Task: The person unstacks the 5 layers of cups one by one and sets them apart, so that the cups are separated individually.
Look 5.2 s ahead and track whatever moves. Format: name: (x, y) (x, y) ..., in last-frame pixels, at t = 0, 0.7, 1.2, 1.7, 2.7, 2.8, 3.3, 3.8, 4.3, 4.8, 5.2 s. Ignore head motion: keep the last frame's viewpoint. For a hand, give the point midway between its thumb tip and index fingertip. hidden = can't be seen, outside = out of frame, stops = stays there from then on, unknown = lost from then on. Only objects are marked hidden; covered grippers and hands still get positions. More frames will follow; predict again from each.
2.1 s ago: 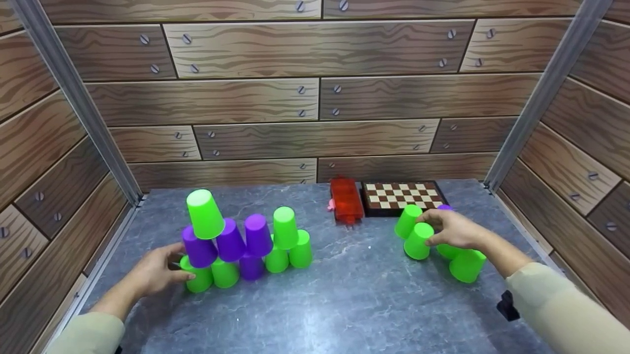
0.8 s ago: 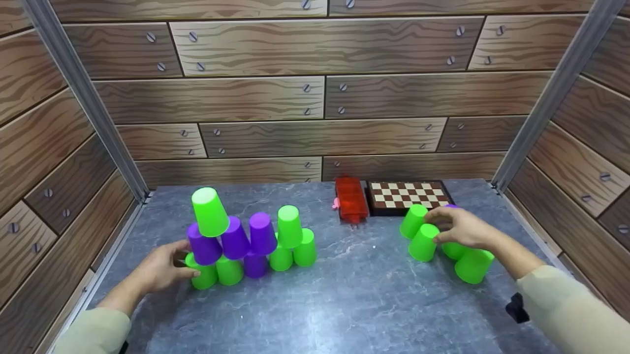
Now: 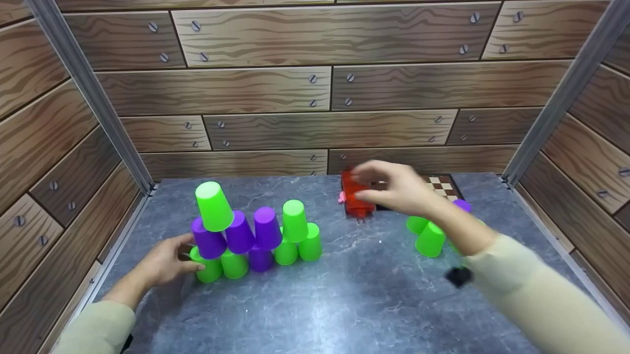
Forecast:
green plastic cup: (214, 206) (214, 206) (214, 205) (228, 196) (372, 205) (385, 210) (428, 237) (443, 254) (447, 262) stops
right hand: (363, 191) (231, 187) (219, 198) (234, 190) (381, 201) (392, 204) (432, 231) (449, 249) (452, 256) stops

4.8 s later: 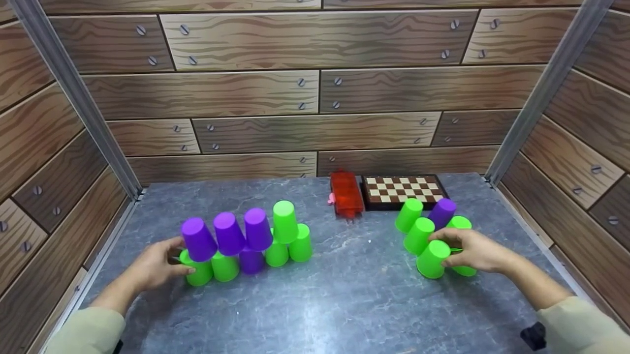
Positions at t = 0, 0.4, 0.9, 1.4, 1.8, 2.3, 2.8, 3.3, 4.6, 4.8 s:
green plastic cup: (285, 221) (285, 221) (285, 221) (285, 221) (285, 221) (285, 221) (284, 222) (286, 220) (375, 216) (376, 218)
right hand: (439, 254) (439, 254) (441, 251) (423, 221) (352, 206) (302, 205) (292, 214) (292, 215) (382, 213) (383, 215)

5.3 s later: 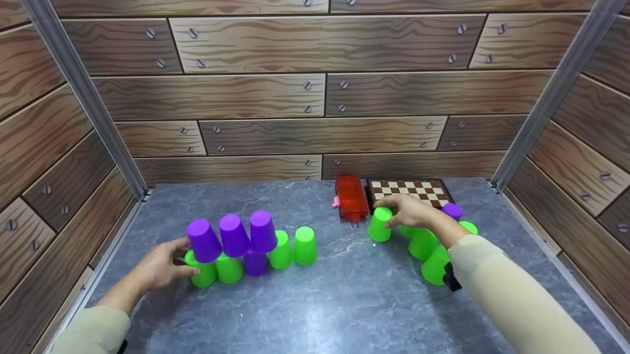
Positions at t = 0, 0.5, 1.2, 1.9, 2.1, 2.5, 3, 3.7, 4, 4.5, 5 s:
purple plastic cup: (263, 231) (263, 231) (263, 231) (263, 231) (263, 231) (263, 231) (272, 226) (356, 220) (375, 228) (386, 239) (388, 244)
right hand: (387, 220) (387, 220) (379, 199) (293, 212) (281, 217) (268, 224) (280, 220) (363, 215) (381, 223) (394, 235) (397, 239)

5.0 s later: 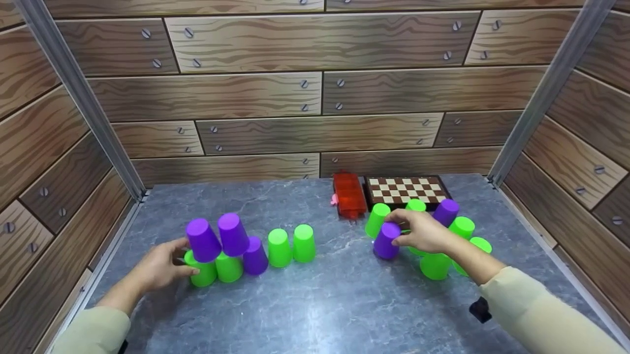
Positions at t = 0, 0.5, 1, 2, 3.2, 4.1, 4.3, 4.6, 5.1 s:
purple plastic cup: (233, 234) (233, 234) (233, 234) (233, 234) (232, 235) (305, 213) (329, 216) (365, 229) (392, 248)
right hand: (396, 235) (394, 237) (395, 237) (396, 218) (238, 225) (311, 208) (335, 210) (371, 223) (398, 244)

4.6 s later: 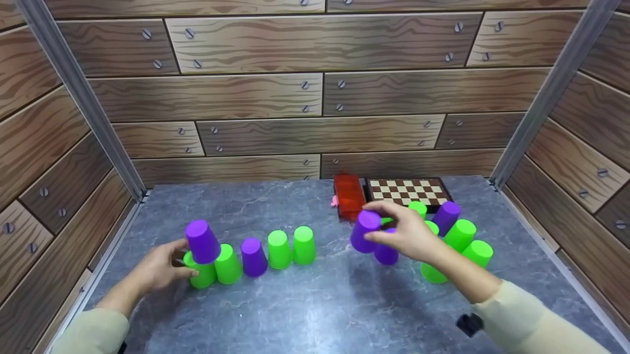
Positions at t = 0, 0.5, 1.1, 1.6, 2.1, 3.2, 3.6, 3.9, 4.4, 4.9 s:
purple plastic cup: (365, 231) (392, 251) (397, 264) (396, 267) stops
purple plastic cup: (202, 242) (202, 242) (202, 242) (202, 242) (202, 242) (202, 242) (202, 242) (202, 242) (202, 242) (255, 213)
right hand: (371, 226) (398, 247) (402, 257) (402, 260) (403, 261) (373, 227) (283, 212) (222, 219) (206, 233) (260, 206)

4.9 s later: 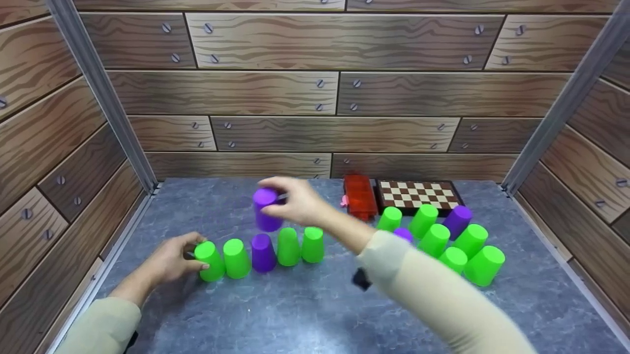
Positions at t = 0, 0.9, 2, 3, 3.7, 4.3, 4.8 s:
purple plastic cup: (267, 209) (362, 217) (360, 228) stops
green plastic cup: (313, 244) (313, 244) (313, 244) (313, 244) (313, 244) (314, 242) (329, 245)
right hand: (273, 203) (367, 212) (365, 223) (363, 220) (343, 215) (321, 236) (336, 240)

